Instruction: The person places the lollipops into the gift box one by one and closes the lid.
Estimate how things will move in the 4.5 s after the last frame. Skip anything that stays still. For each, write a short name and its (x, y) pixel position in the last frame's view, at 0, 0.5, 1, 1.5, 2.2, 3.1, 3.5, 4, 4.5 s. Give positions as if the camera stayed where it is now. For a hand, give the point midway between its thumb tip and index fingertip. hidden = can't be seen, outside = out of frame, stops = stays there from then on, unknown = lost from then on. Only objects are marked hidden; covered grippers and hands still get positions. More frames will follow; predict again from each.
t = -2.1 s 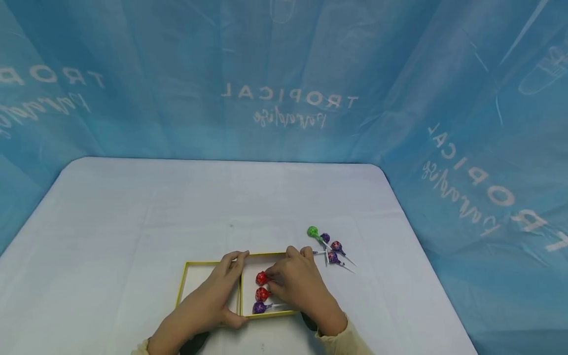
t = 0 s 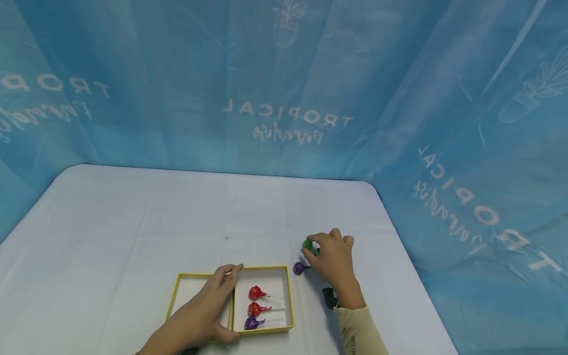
green lollipop: (309, 246) (311, 243) (311, 243) (310, 242) (308, 243) (301, 238) (293, 240) (284, 246) (281, 250)
right hand: (307, 245) (308, 242) (312, 242) (313, 244) (311, 245) (304, 241) (295, 243) (285, 249) (281, 253)

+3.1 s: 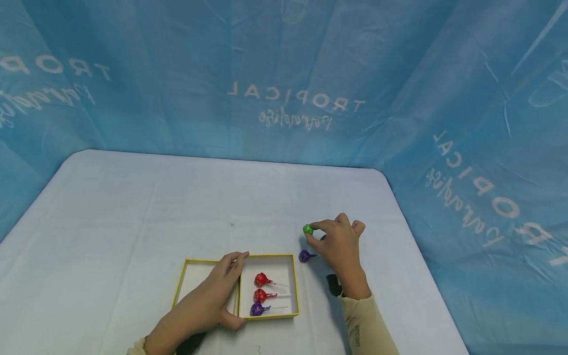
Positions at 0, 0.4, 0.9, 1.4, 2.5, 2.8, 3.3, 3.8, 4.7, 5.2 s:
green lollipop: (308, 230) (300, 232) (290, 238) (287, 241) (273, 255) (271, 259) (270, 265) (268, 269) stops
right hand: (311, 231) (302, 233) (291, 239) (288, 243) (274, 257) (272, 261) (270, 268) (268, 272) stops

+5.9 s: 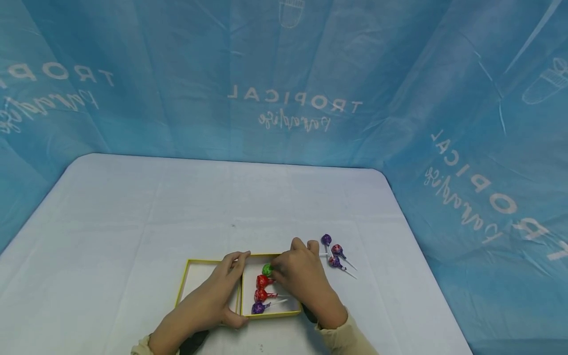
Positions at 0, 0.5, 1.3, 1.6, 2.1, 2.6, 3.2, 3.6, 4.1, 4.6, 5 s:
right hand: (271, 270) (307, 252) (349, 249) (344, 257) (338, 262) (335, 261) (336, 264) (335, 265) (334, 262) (337, 259) (332, 254)

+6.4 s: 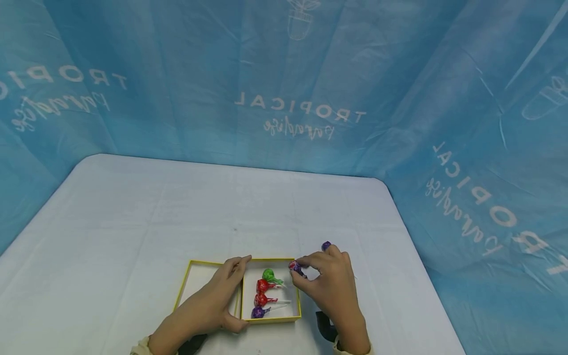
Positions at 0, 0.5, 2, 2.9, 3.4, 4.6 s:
purple and red lollipop: (295, 267) (283, 274) (267, 298) stops
right hand: (296, 269) (284, 277) (265, 303) (265, 302) (265, 302) (276, 292)

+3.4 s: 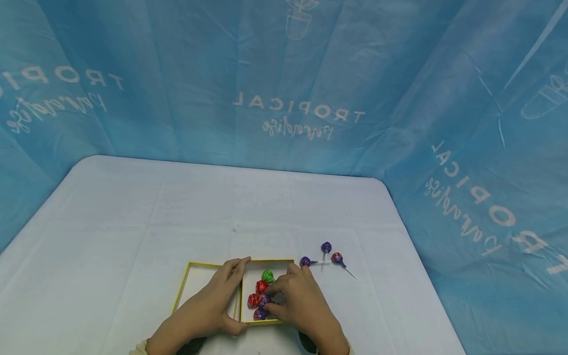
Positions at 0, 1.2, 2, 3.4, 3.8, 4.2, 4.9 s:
right hand: (265, 304) (276, 294) (296, 275) (341, 257) (342, 256) (341, 260) (339, 261)

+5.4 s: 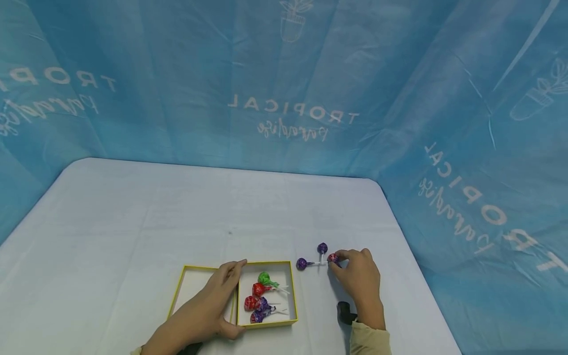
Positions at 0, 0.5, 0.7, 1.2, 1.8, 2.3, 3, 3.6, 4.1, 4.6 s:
purple and red lollipop: (333, 258) (331, 256) (331, 254) (325, 254) (313, 256) (301, 259) (278, 269) (267, 273) (265, 278) (265, 284)
right hand: (334, 262) (333, 259) (333, 257) (327, 256) (314, 257) (303, 260) (278, 271) (269, 276) (266, 280) (265, 286)

